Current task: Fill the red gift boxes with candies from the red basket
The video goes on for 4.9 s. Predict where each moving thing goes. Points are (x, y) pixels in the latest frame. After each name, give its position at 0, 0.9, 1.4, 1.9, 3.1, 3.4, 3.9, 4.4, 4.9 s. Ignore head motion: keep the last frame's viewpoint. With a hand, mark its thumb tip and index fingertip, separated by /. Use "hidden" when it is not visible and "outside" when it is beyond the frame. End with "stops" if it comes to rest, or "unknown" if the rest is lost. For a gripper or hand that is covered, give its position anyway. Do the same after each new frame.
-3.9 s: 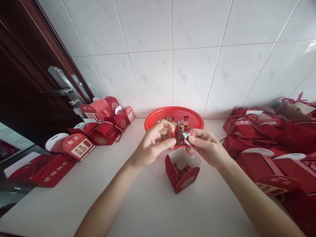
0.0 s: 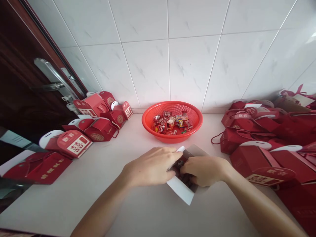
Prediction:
small dark red gift box with round gold emblem: (184, 176) (184, 171) (183, 171) (179, 166) (177, 165) (177, 166) stops
right hand: (194, 179)/(191, 183) (195, 172)/(194, 179) (192, 174)/(194, 183) (194, 163)/(187, 160) (194, 163)/(190, 148) (195, 168)/(181, 147) (193, 172)/(182, 163) (193, 164)/(187, 153) (186, 164)/(178, 152)

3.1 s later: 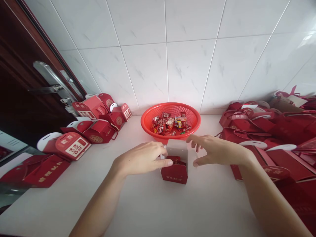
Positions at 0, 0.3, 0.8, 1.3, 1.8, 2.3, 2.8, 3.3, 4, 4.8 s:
left hand: (170, 158)/(163, 164) (164, 161)/(163, 163) (163, 163)/(164, 161) (166, 164)/(165, 164) (172, 165)/(174, 154) (176, 170)/(172, 165) (176, 171)/(171, 165) (176, 171)/(170, 167) (175, 170)/(169, 166) (177, 173)/(174, 167)
right hand: (192, 164)/(189, 149) (193, 169)/(179, 147) (192, 172)/(180, 164) (191, 165)/(185, 153) (185, 164)/(176, 152) unknown

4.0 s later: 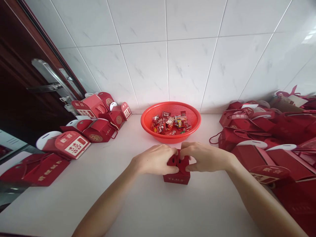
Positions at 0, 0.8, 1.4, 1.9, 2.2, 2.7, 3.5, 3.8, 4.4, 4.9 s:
left hand: (175, 170)/(169, 165) (177, 173)/(174, 166) (183, 173)/(180, 159) (183, 174)/(181, 159) (184, 174)/(178, 161) (183, 174)/(179, 161) (180, 171)/(176, 159) (180, 173)/(175, 161) stops
right hand: (188, 168)/(182, 167) (187, 166)/(184, 165) (187, 168)/(182, 160) (188, 170)/(179, 159) (188, 171)/(180, 159) (188, 171)/(182, 161) (189, 171)/(185, 163) (189, 172)/(184, 163) stops

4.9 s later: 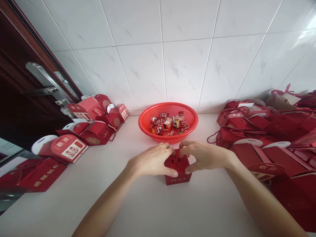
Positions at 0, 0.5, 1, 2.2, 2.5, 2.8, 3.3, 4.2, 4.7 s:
small dark red gift box with round gold emblem: (178, 168) (179, 167) (184, 162) (187, 163) (189, 162) (191, 154) (191, 157) (189, 151) (193, 158)
left hand: (178, 175)/(173, 162) (178, 175)/(179, 154) (186, 170)/(177, 157) (185, 170)/(182, 156) (184, 168)/(183, 150) (185, 164)/(180, 134) (185, 162)/(180, 135) (204, 190)/(211, 179) unknown
right hand: (187, 172)/(180, 163) (187, 167)/(187, 162) (191, 155)/(194, 154) (190, 157)/(190, 156) (192, 155)/(195, 153) (198, 146)/(203, 147) (195, 149)/(200, 149) (188, 151)/(191, 148) (193, 153)/(197, 149)

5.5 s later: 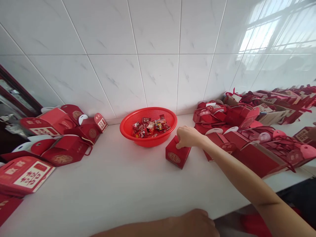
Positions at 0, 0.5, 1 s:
small dark red gift box with round gold emblem: (178, 152) (183, 146) (199, 121)
right hand: (178, 147)/(181, 143) (182, 141)/(185, 137) (207, 112)/(212, 114)

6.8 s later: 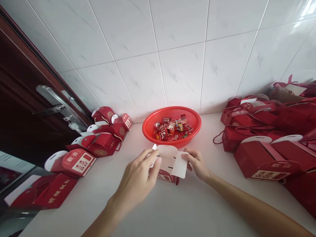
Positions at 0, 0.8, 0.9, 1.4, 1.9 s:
pinkish red gift box with cord handle: (168, 165) (161, 164) stops
left hand: (160, 159)/(163, 154) (151, 143)/(149, 142) (153, 135)/(153, 134) (165, 145)/(172, 136) (168, 123)/(164, 120)
right hand: (181, 154)/(187, 162) (180, 150)/(182, 166) (178, 152)/(182, 168) (174, 157)/(179, 171) (172, 159)/(178, 171)

